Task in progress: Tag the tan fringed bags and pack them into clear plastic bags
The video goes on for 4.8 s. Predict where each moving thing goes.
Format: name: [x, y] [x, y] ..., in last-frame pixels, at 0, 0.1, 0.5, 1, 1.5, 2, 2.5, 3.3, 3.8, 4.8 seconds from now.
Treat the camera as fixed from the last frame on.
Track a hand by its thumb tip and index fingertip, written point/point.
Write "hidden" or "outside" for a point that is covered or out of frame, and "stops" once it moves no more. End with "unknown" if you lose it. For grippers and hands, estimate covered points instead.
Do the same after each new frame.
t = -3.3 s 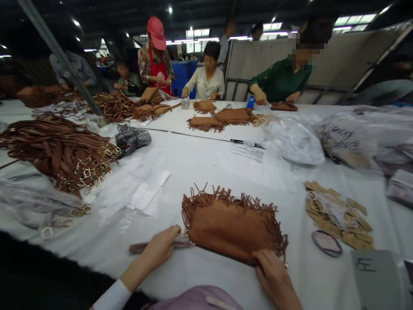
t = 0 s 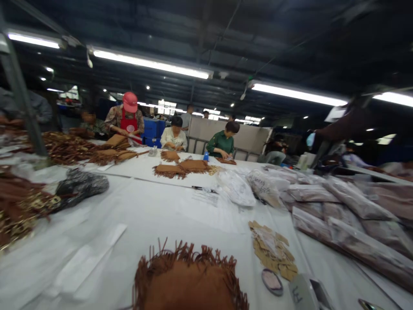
tan fringed bag: [188, 288] [188, 288] [188, 298] [193, 293] [191, 291] [190, 290] [189, 286] [192, 284] stops
kraft paper hang tag: hidden hidden outside outside hidden hidden hidden outside outside [143, 285]

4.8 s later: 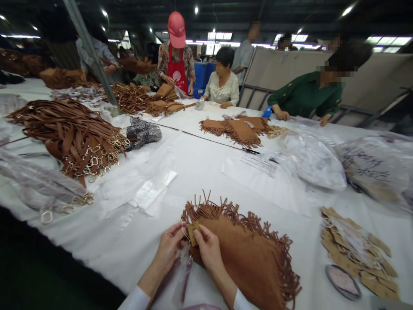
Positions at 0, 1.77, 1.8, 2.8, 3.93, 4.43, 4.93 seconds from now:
tan fringed bag: [244, 254] [232, 257] [233, 257] [226, 276] [355, 202] [236, 309] [242, 271]
kraft paper hang tag: [192, 233] [164, 232] [164, 232] [172, 233] hidden hidden hidden
left hand: [186, 228]/[186, 223] [186, 259]/[185, 253] [185, 259]/[184, 254] [194, 256]/[196, 254] [214, 166]/[212, 160] unknown
right hand: [194, 230]/[190, 225] outside outside [269, 290]/[256, 283] unknown

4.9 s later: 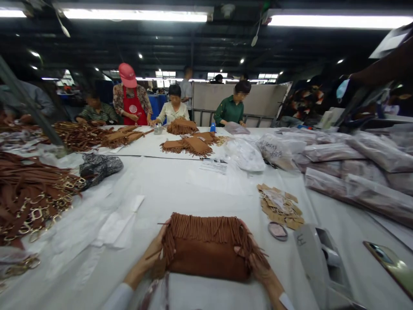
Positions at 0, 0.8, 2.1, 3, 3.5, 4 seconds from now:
left hand: [175, 250]/[172, 221] [199, 247]/[202, 230] [187, 277]/[192, 262] [197, 267]/[205, 259] unknown
right hand: [240, 249]/[236, 229] [206, 244]/[204, 228] [194, 290]/[186, 246] [212, 266]/[205, 238] [277, 195]/[278, 196] unknown

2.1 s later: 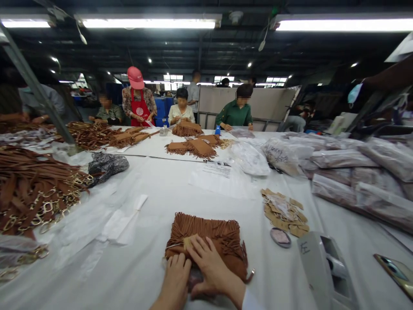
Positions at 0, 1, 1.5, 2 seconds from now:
left hand: [187, 277]/[193, 263] [198, 269]/[206, 261] unknown
right hand: [194, 290]/[188, 246] [213, 267]/[207, 240] [283, 201]/[284, 203] unknown

